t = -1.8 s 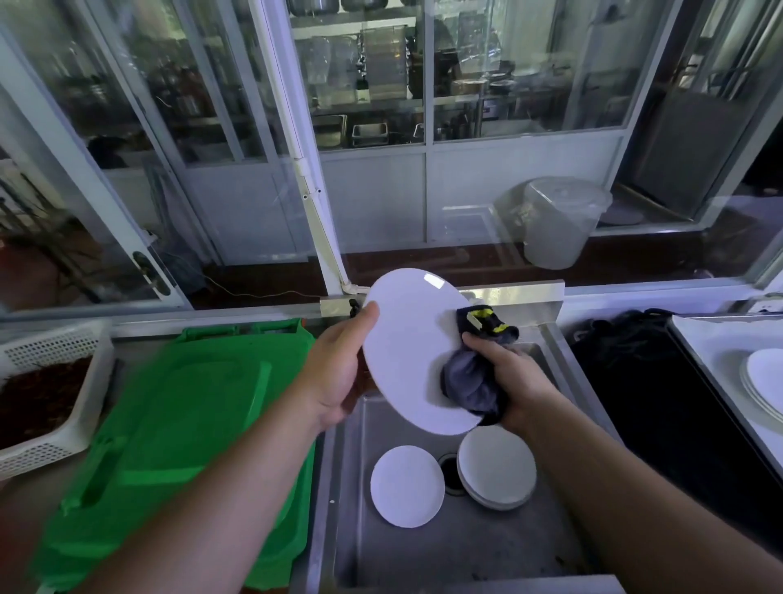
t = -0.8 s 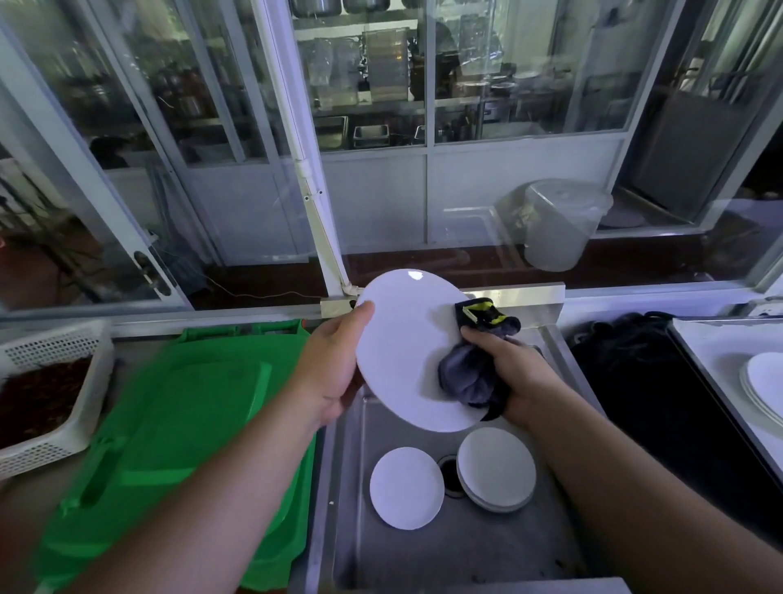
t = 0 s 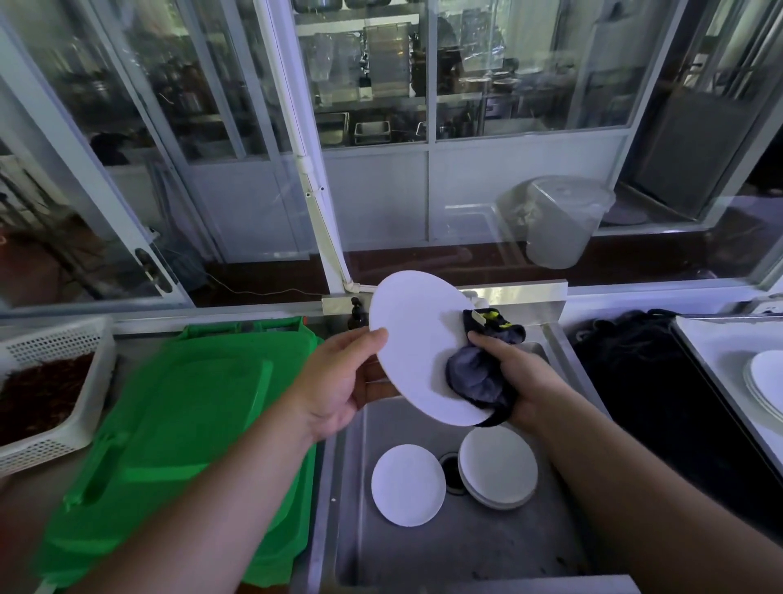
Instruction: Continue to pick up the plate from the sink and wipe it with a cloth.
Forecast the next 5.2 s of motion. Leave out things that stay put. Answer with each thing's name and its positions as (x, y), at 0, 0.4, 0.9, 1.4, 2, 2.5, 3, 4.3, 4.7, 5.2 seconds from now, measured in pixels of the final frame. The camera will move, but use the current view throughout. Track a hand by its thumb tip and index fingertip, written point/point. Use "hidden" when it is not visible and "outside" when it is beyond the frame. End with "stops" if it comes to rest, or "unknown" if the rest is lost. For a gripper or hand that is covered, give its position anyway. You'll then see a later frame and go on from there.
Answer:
white round plate: (429, 348) (434, 320) (437, 343) (418, 375) (411, 369) (421, 367) (428, 342) (429, 325) (432, 318) (431, 319)
dark cloth with yellow marks: (481, 370) (461, 367) (480, 376) (475, 391) (514, 355) (495, 350) (493, 369) (490, 357) (492, 354) (494, 349)
left hand: (383, 336)/(398, 335) (429, 364)/(423, 338) (420, 410)/(429, 325) (396, 403)/(417, 399) (371, 341)/(382, 344) (376, 341)/(386, 339) (399, 347)/(404, 339) (398, 324)/(408, 312) stops
right hand: (465, 336)/(461, 344) (461, 337)/(445, 345) (471, 347)/(470, 357) (467, 360)/(462, 374) (525, 322)/(503, 324) (484, 319)/(462, 326) (491, 334)/(468, 337) (493, 320)/(461, 319) (495, 316)/(469, 315) (498, 312)/(464, 313)

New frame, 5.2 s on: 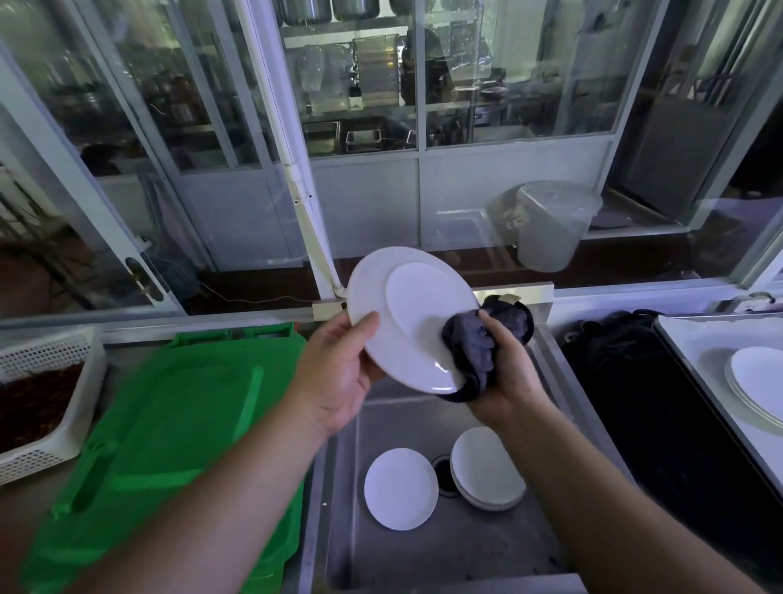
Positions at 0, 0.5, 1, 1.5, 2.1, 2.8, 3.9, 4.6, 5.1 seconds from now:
white round plate: (412, 320) (412, 335) (420, 322) (420, 337) (407, 326) (414, 334) (425, 347) (389, 377) (412, 409)
dark cloth with yellow marks: (475, 348) (482, 352) (468, 359) (487, 348) (453, 359) (446, 333) (506, 351) (475, 396) (500, 449)
left hand: (378, 321)/(388, 310) (362, 303)/(378, 303) (395, 325)/(404, 313) (387, 335)/(399, 326) (403, 348)/(412, 339) (427, 358)/(431, 362) (367, 401)/(414, 364) (315, 385)/(333, 388) (338, 404)/(346, 404)
right hand: (478, 312)/(446, 314) (478, 322)/(458, 327) (479, 326)/(452, 323) (487, 320)/(457, 324) (450, 329)/(453, 346) (426, 291)/(423, 317) (494, 279)/(445, 312) (451, 374)/(431, 366) (488, 398)/(461, 402)

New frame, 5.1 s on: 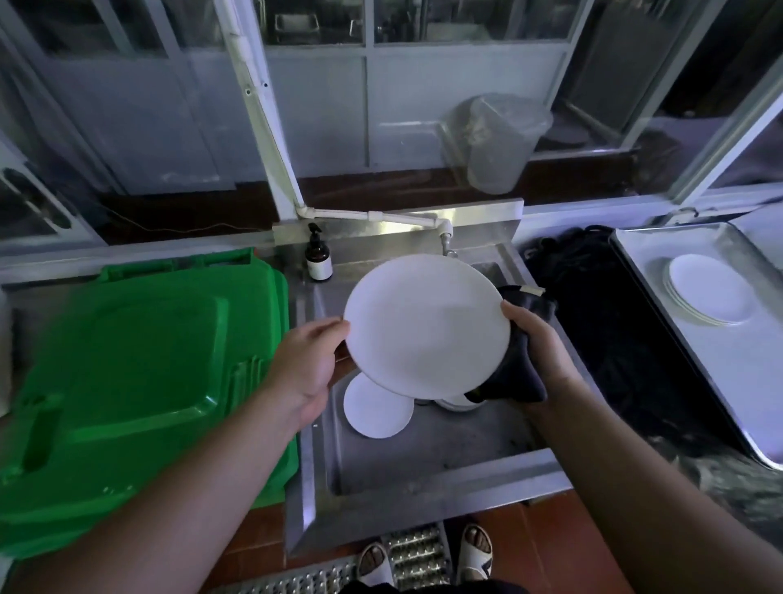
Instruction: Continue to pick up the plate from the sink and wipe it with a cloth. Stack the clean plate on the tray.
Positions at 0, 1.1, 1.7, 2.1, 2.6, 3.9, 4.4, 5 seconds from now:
white round plate: (427, 326) outside outside outside outside (712, 290) (706, 288) (717, 284)
dark cloth with yellow marks: (516, 355) outside outside outside outside (768, 280) (761, 277) (780, 277)
left hand: (347, 327)/(356, 326) outside outside outside outside (699, 285)/(690, 281) (686, 286)/(683, 284) (690, 288)/(702, 284)
right hand: (502, 309)/(475, 315) outside outside outside outside (762, 281)/(768, 281) (752, 278)/(766, 276) (771, 273)/(781, 278)

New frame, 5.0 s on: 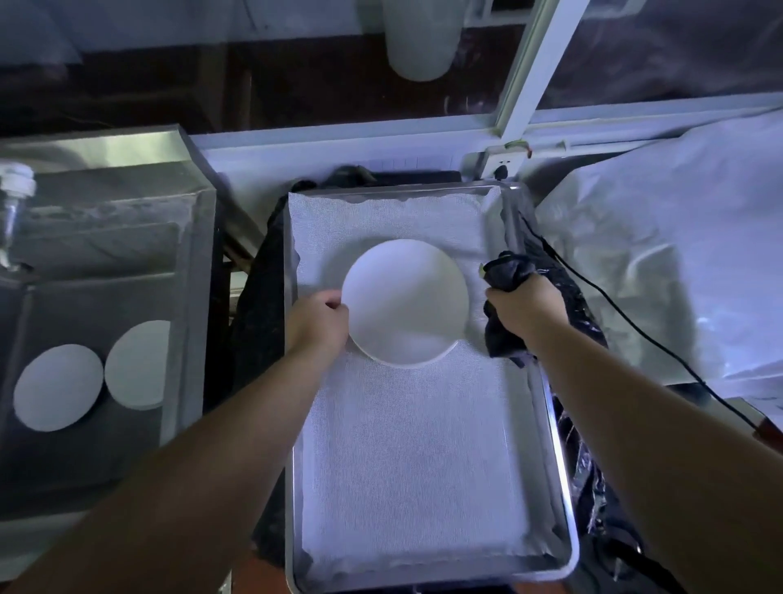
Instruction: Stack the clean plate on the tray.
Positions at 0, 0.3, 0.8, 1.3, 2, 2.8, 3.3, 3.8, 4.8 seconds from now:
dark cloth with yellow marks: (505, 298) (516, 326) (482, 417) outside outside outside outside outside (63, 426)
left hand: (339, 310)/(355, 306) (338, 333)/(346, 340) (315, 454)/(319, 427) outside outside outside outside outside outside
right hand: (492, 291)/(509, 299) (499, 321)/(521, 329) (486, 427)/(493, 413) outside outside outside outside outside (57, 435)/(77, 423)

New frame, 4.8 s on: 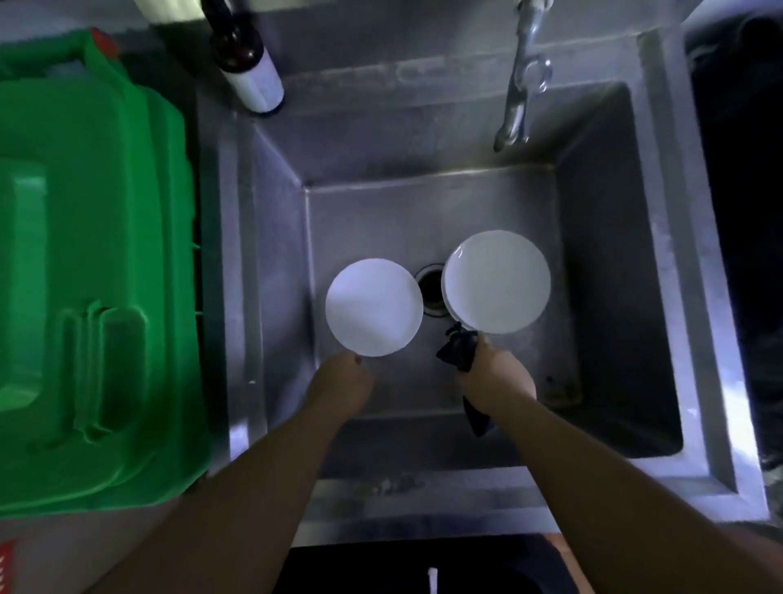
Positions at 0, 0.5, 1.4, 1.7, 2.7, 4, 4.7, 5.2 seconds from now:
dark cloth with yellow marks: (462, 356) (449, 346) (466, 357) (474, 373) (585, 353) hidden (734, 208) (673, 333)
white round plate: (374, 306) (374, 305) (350, 335) (346, 349) (503, 335) (457, 507) (412, 362) (404, 340)
left hand: (364, 366)/(358, 357) (360, 346)/(359, 343) (334, 361)/(329, 344) (314, 374)/(321, 357) (492, 508)/(534, 449) unknown
right hand: (469, 367)/(472, 353) (444, 355)/(455, 351) (463, 372)/(476, 356) (456, 377)/(480, 365) (576, 399)/(530, 302) unknown

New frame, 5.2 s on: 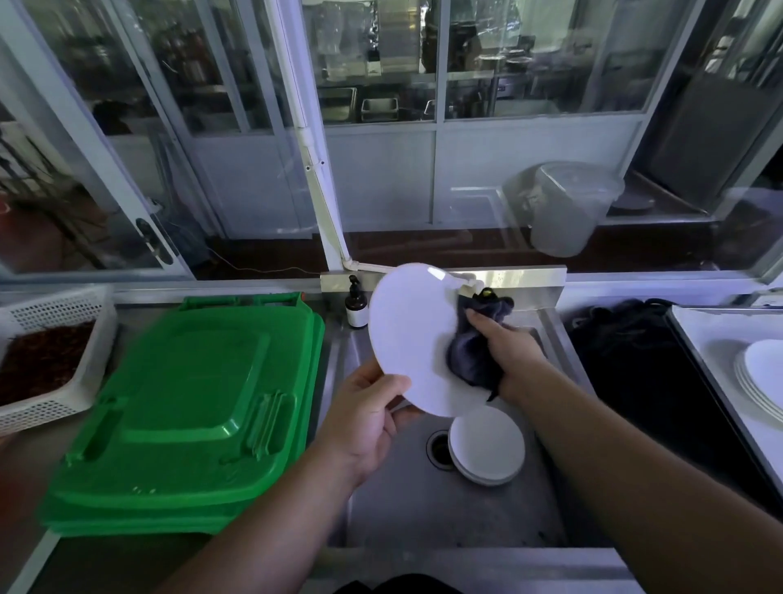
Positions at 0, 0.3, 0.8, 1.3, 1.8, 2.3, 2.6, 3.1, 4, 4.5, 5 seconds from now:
dark cloth with yellow marks: (476, 343) (471, 352) (467, 357) (476, 344) (478, 354) (458, 364) (470, 351) (455, 362) (448, 364) (473, 365) (472, 379)
white round plate: (431, 339) (420, 334) (424, 322) (426, 327) (429, 346) (425, 322) (422, 339) (425, 317) (416, 317) (432, 334) (414, 365)
left hand: (412, 383)/(421, 358) (399, 373)/(401, 348) (419, 385)/(415, 348) (399, 344)/(410, 333) (395, 319)/(399, 328) (427, 351)/(424, 336) (379, 295)/(392, 312) (433, 346)/(426, 328) (414, 340)/(417, 333) (409, 390)/(410, 311) (386, 388)/(411, 378)
right hand: (463, 311)/(468, 324) (466, 319)/(462, 329) (462, 330)/(453, 335) (466, 316)/(459, 321) (465, 326)/(461, 332) (452, 334)/(436, 344) (458, 323)/(453, 327) (450, 334)/(434, 343) (445, 338)/(432, 346) (464, 341)/(462, 349) (465, 357)/(460, 369)

